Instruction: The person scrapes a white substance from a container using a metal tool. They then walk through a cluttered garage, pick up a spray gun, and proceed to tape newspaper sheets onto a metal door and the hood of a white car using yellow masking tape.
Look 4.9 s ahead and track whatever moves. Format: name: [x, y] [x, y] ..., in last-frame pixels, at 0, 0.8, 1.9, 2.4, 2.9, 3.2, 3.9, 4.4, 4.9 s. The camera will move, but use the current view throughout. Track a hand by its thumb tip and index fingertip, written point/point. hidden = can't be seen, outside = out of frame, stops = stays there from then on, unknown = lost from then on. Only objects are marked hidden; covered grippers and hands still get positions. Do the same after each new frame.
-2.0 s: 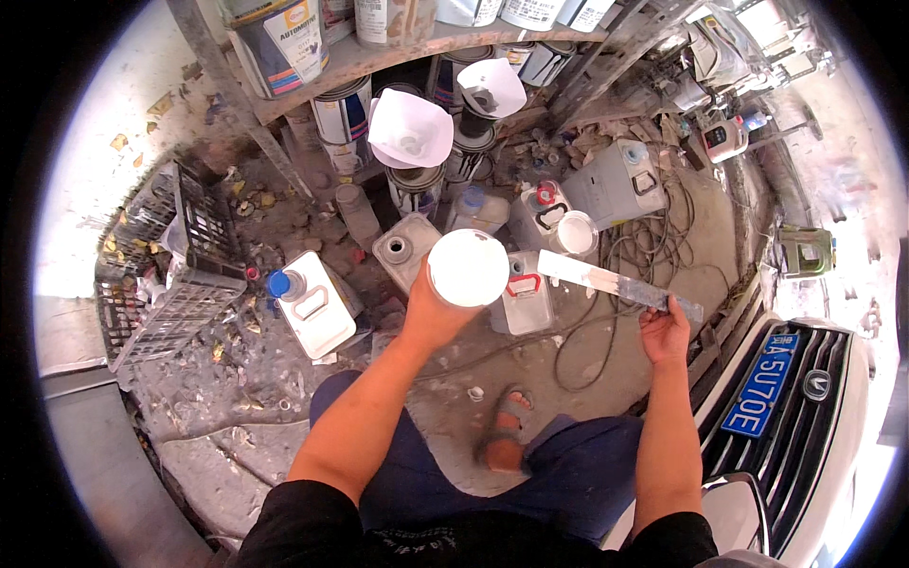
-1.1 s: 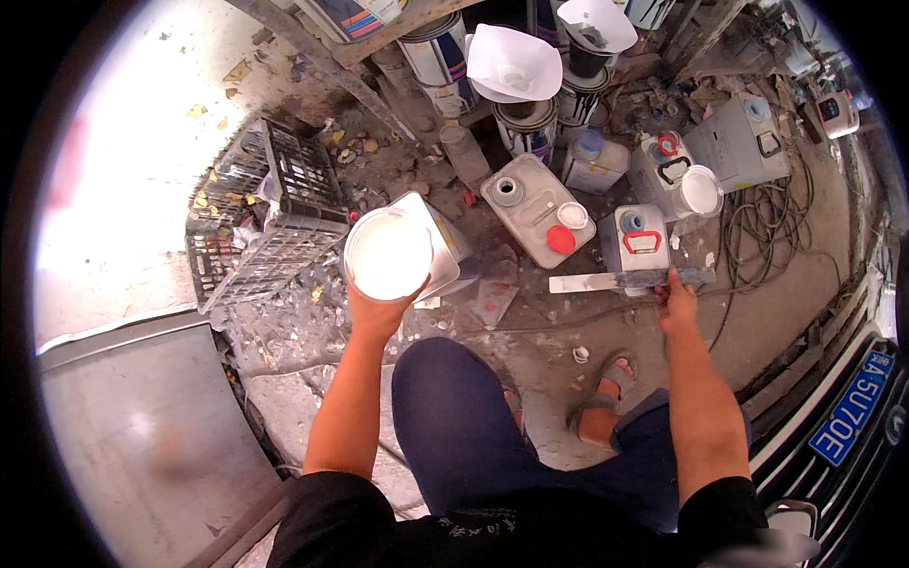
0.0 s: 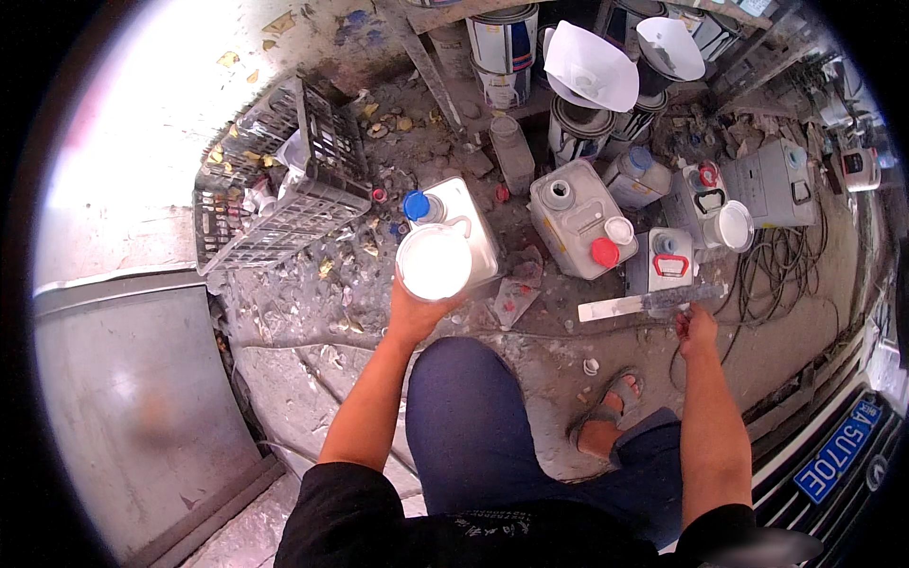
left hand: [463, 295]/[429, 248] [442, 486]/[410, 441] outside outside/[640, 516] outside/[656, 527] outside unknown
right hand: [693, 302]/[692, 305] [638, 498]/[639, 482] outside outside outside outside outside unknown

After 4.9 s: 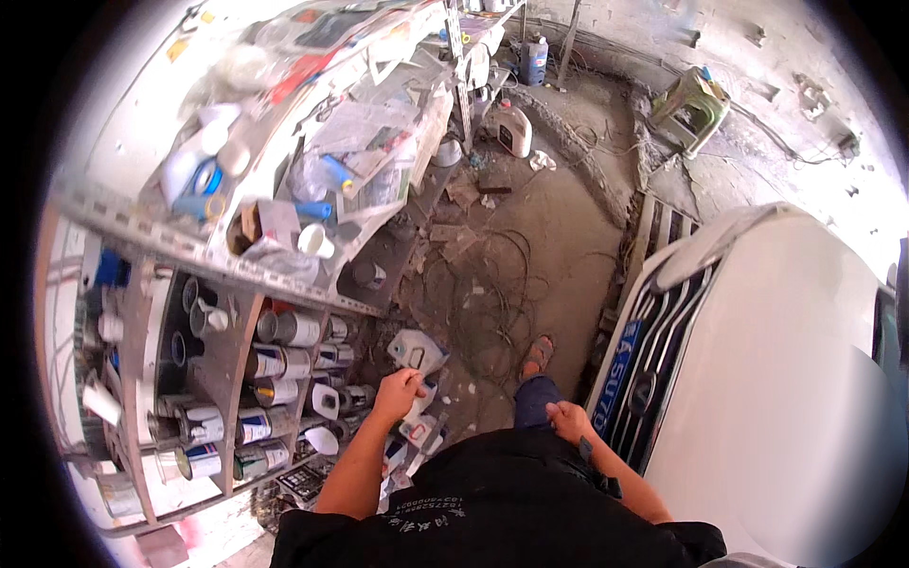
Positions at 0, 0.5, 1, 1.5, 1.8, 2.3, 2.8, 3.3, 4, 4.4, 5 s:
red spray gun with gray cup: hidden outside outside outside outside outside outside [640, 126] [667, 318] [598, 432] [535, 529]
left hand: [421, 377]/[422, 378] [410, 162]/[413, 159] outside outside/[350, 3] outside outside outside [629, 136]/[633, 131] [652, 290]/[654, 289] [591, 397]/[599, 406] [547, 506]/[545, 511]
right hand: [548, 409]/[553, 414] [611, 257]/[611, 262] [570, 157]/[568, 153] [588, 158]/[587, 157] [579, 150]/[578, 152] [585, 163]/[583, 163] [616, 191]/[615, 190] [746, 150]/[740, 152] [722, 297]/[740, 372] [640, 480]/[625, 549] outside

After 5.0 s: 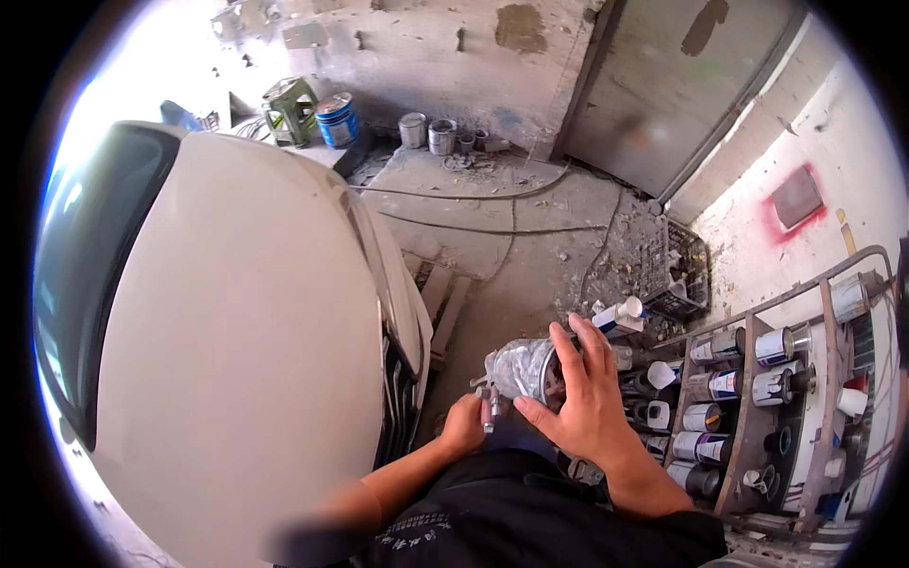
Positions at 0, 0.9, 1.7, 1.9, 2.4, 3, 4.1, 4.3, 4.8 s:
red spray gun with gray cup: [500, 386] [537, 170] [385, 73] [363, 65] [323, 60] [282, 56] [284, 83] stops
left hand: [489, 412]/[491, 405] [534, 202]/[534, 190] [398, 87]/[393, 92] [376, 75]/[374, 80] [340, 66]/[339, 69] [298, 62]/[295, 64] [234, 132]/[231, 142] [226, 135]/[224, 143] [213, 135]/[212, 144]
right hand: [525, 400]/[559, 327] [551, 115]/[554, 84] [419, 55]/[418, 48] [398, 65]/[396, 67] [350, 62]/[345, 61] [294, 62]/[291, 61] [288, 90]/[290, 87] [287, 93]/[289, 90] [282, 93]/[286, 90]

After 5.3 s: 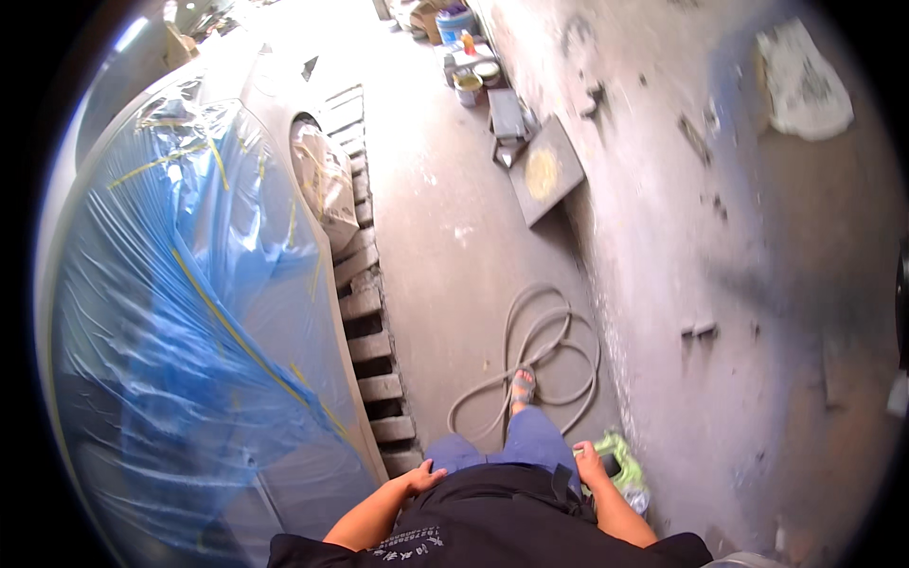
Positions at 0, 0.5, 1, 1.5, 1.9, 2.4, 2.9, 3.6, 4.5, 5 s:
left hand: [448, 471]/[429, 460] [418, 330]/[411, 330] [377, 230]/[381, 243] [368, 111]/[373, 123] [365, 92]/[366, 98] [352, 60]/[350, 64] [352, 50]/[351, 54] [330, 33]/[329, 37] [318, 37]/[321, 40] [292, 44]/[295, 45]
right hand: [578, 454]/[579, 448] [537, 327]/[535, 336] [498, 180]/[502, 191] [489, 95]/[486, 98] [479, 69]/[480, 72] [450, 48]/[451, 50] [428, 13]/[430, 14] [403, 17]/[406, 18] [367, 15]/[367, 15] [343, 24]/[343, 25]

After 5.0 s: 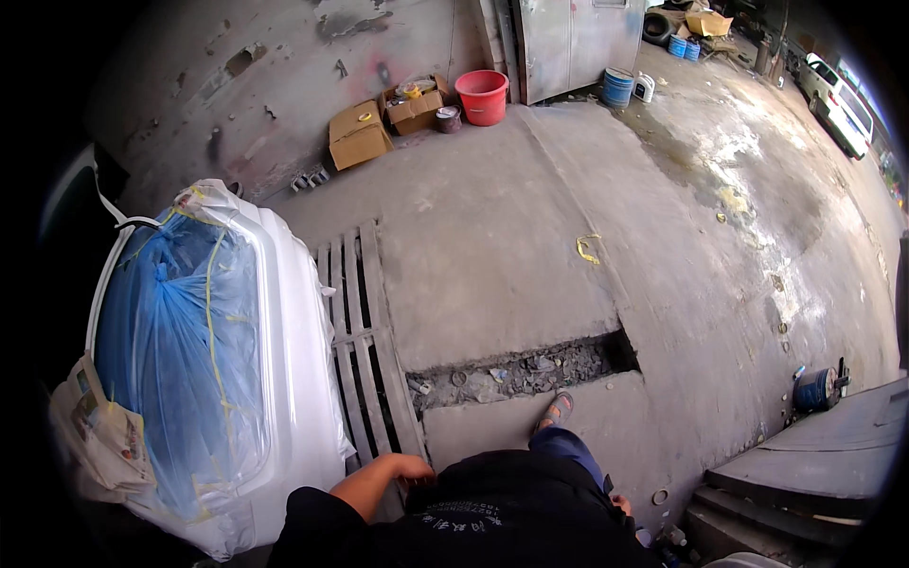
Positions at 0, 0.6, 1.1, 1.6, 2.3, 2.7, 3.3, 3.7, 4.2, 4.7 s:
dusty round air sander: hidden hidden [243, 243] [243, 243] [243, 243] [243, 243] [243, 243] [243, 243] [243, 243] [253, 226]
left hand: [434, 478]/[433, 483] [433, 429]/[441, 434] [392, 324]/[400, 329] [384, 219]/[390, 223] [328, 164]/[333, 164] [319, 176]/[322, 180] [273, 177]/[278, 184] stops
right hand: [607, 503]/[609, 498] [628, 364]/[627, 365] [551, 229]/[555, 233] [488, 157]/[489, 160] [402, 119]/[402, 119] [357, 125]/[356, 121] [289, 144]/[288, 143] [266, 180]/[267, 180] [246, 237]/[253, 238] [258, 219]/[261, 220]

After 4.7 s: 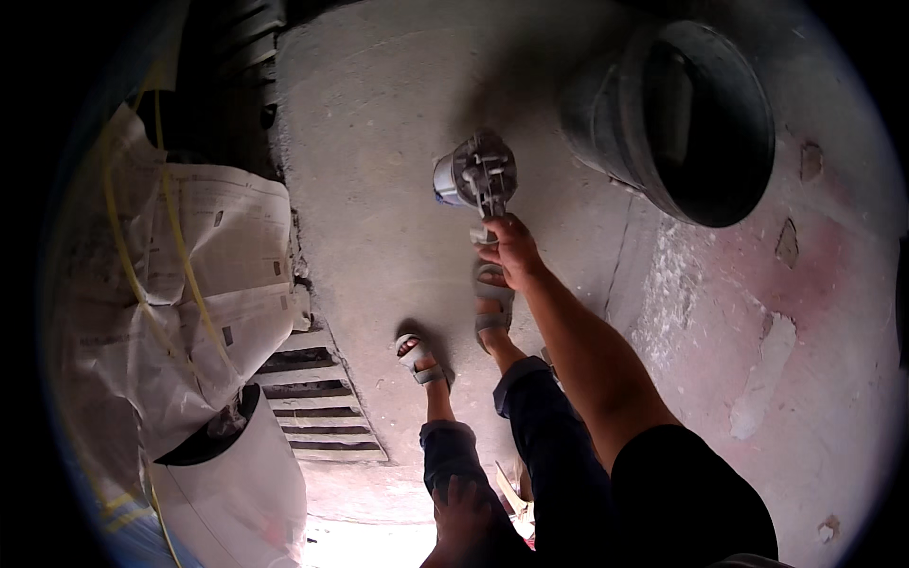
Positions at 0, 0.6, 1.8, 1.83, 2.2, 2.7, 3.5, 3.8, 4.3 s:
dusty round air sander: [480, 173] [612, 318] [603, 317] stops
left hand: [491, 507]/[479, 488] [438, 512]/[431, 485] [401, 520]/[394, 488] [402, 522]/[394, 490] [417, 530]/[404, 502] [463, 540]/[451, 520] [473, 550]/[460, 537] outside/[435, 558] outside
right hand: [495, 218]/[494, 219] [587, 325]/[579, 322] [537, 501]/[541, 486] [536, 503]/[539, 488] [549, 506]/[553, 491] [587, 475]/[581, 463] [584, 485]/[584, 473] [564, 467]/[558, 455] [307, 530]/[290, 516]

